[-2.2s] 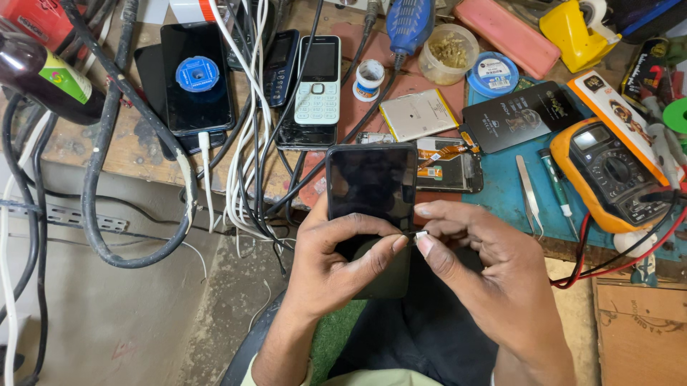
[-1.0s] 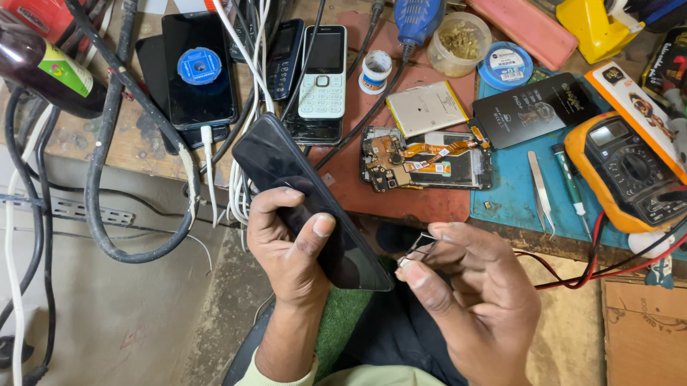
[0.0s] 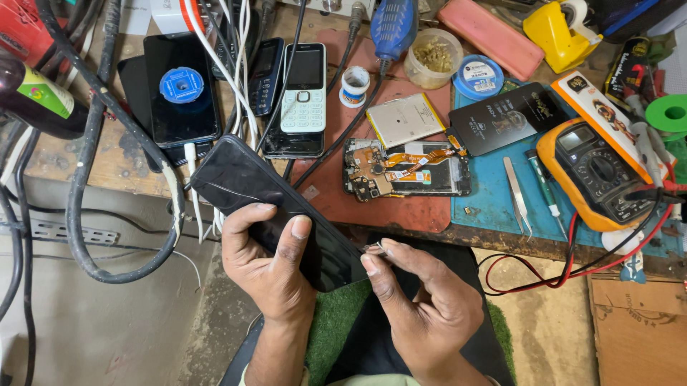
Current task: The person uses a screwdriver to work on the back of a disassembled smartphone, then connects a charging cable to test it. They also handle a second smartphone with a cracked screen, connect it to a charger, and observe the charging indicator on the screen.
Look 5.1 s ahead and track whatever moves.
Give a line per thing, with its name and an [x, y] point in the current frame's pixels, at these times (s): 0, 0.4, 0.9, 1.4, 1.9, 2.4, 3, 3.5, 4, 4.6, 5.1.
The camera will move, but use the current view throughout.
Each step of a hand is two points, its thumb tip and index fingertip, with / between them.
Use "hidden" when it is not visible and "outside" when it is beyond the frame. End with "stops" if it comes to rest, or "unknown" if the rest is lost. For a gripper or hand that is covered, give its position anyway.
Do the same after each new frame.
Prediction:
black smartphone with cracked screen: [279, 212] [276, 210] [293, 209] [295, 209] [315, 218] [336, 228] [428, 235] [463, 238] [522, 262] [75, 248] [96, 223]
pink phone case: [492, 39] [492, 39] [490, 35] [555, 31] [455, 245] [403, 226] [444, 227] [465, 235] [520, 258] [78, 242] [96, 222]
left hand: [306, 222]/[271, 211] [294, 214]/[260, 205] [286, 211]/[272, 190] [281, 208]/[274, 187] [311, 218]/[232, 174] [305, 221]/[238, 217] [299, 213]/[324, 182] [353, 228]/[360, 206] [418, 293]/[429, 257] [149, 312]/[162, 229] [137, 283]/[163, 222]
right hand: [374, 265]/[394, 241] [350, 283]/[370, 236] [522, 77]/[522, 61] [635, 74]/[638, 60] [498, 212]/[526, 190] [470, 248]/[478, 224] [504, 256]/[544, 212] [535, 256]/[544, 225] [580, 291]/[592, 242] [362, 287]/[356, 289] [231, 304]/[217, 286]

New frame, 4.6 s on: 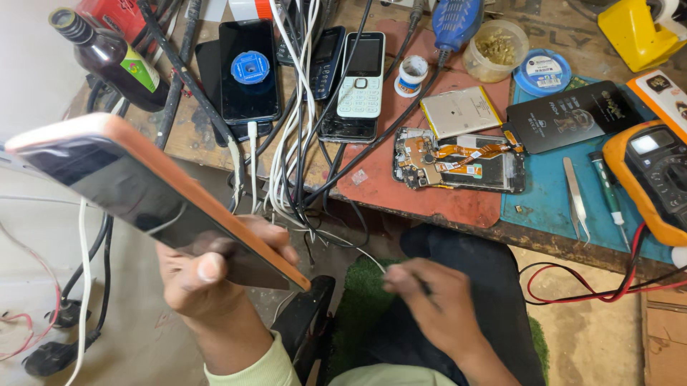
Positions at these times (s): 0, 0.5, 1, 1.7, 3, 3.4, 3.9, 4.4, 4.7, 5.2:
black smartphone with cracked screen: [161, 204] [177, 184] [159, 182] [231, 155] [284, 161] [265, 157] [267, 159] [260, 160] [263, 164] [270, 165]
pink phone case: [164, 198] [177, 184] [159, 182] [231, 155] [284, 161] [265, 157] [267, 159] [260, 160] [263, 164] [270, 165]
white charging cable with green-tipped plug: hidden hidden [290, 252] [366, 285] [344, 263] [339, 263] [338, 264] [341, 267] [343, 279] [331, 281]
left hand: [215, 268]/[229, 196] [206, 242]/[228, 191] [193, 235]/[210, 189] [236, 198]/[253, 141] [242, 191]/[290, 128] [254, 204]/[271, 127] [255, 204]/[273, 134] [224, 192]/[273, 136] [201, 192]/[261, 130] [200, 180]/[267, 125]
right hand: [401, 277]/[393, 279] [268, 282]/[257, 263] [319, 276]/[295, 267] [407, 278]/[398, 235] [363, 256]/[376, 236] [358, 253]/[370, 235] [358, 254]/[371, 235] [361, 257]/[375, 241] [359, 256]/[370, 236] [342, 253]/[351, 229]

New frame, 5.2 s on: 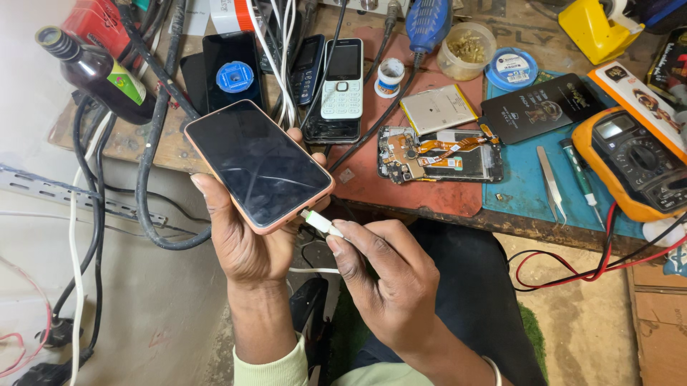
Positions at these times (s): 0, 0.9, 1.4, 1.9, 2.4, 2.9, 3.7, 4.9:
black smartphone with cracked screen: [259, 165] [231, 164] [221, 150] [246, 140] [257, 141] [254, 141] [339, 161] [342, 168]
pink phone case: [259, 165] [231, 164] [221, 150] [246, 140] [257, 141] [254, 141] [339, 161] [342, 168]
white charging cable with green-tipped plug: [324, 270] [318, 275] [322, 270] [311, 257] [309, 259] [307, 259] [350, 274] [346, 277]
left hand: [192, 182]/[254, 127] [216, 207]/[259, 138] [185, 195]/[238, 128] [209, 170]/[256, 130] [220, 165]/[260, 132] [215, 165]/[257, 130] [259, 179]/[319, 133] [247, 198]/[323, 132]
right hand: [333, 243]/[340, 219] [329, 244]/[340, 229] [331, 270]/[348, 249] [409, 273]/[412, 260] [406, 262]/[407, 253] stops

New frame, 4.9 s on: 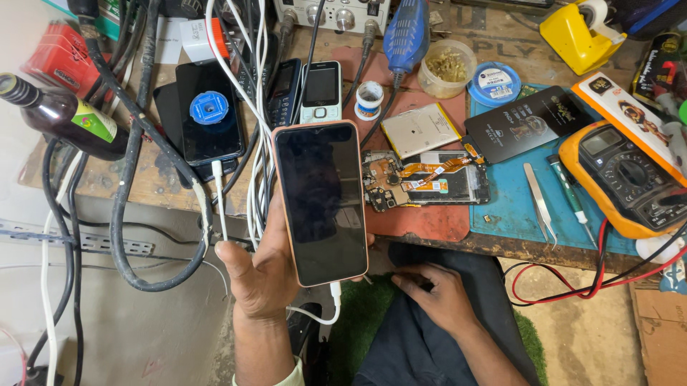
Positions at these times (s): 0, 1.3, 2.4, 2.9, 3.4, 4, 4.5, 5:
black smartphone with cracked screen: [321, 204] [317, 204] [314, 207] [302, 208] [275, 197] [279, 195] [313, 201] [321, 199]
pink phone case: [321, 204] [317, 204] [314, 207] [302, 208] [275, 197] [279, 195] [313, 201] [321, 199]
white charging cable with green-tipped plug: [330, 322] [327, 327] [328, 337] [317, 337] [309, 324] [322, 327] [332, 330] [336, 321]
left hand: [216, 250]/[302, 163] [201, 253]/[305, 163] [195, 266]/[298, 165] [176, 269]/[287, 165] [147, 267]/[257, 152] [143, 256]/[263, 160] [195, 245]/[303, 166] [214, 232]/[306, 163]
right hand: [398, 281]/[400, 268] [400, 286]/[402, 277] outside outside [671, 357]/[613, 139] [418, 263]/[395, 206] [361, 255]/[365, 211] [363, 251]/[366, 211]

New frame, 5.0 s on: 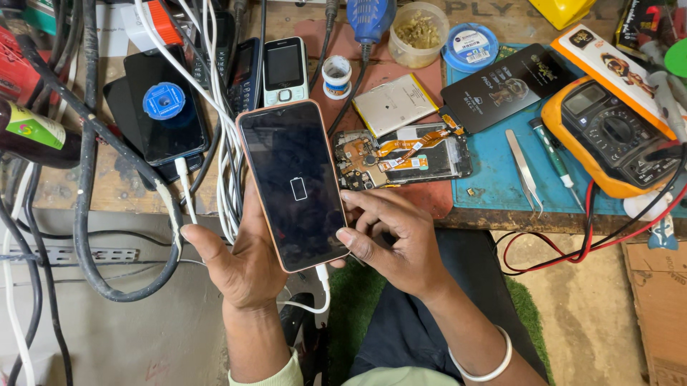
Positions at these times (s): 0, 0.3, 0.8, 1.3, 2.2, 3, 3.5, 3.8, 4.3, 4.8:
left hand: [177, 234]/[276, 149] [185, 228]/[279, 150] [192, 226]/[277, 156] [192, 228]/[273, 159] [194, 226]/[278, 164] stops

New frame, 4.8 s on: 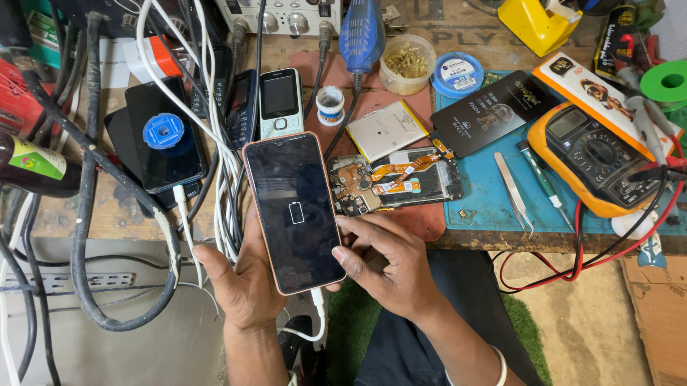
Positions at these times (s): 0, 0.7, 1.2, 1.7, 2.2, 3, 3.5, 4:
left hand: [192, 253]/[274, 187] [197, 245]/[280, 176] [197, 245]/[280, 177] [197, 247]/[277, 177] [201, 245]/[277, 180] [199, 243]/[279, 175] [206, 241]/[279, 178] [206, 239]/[279, 181]

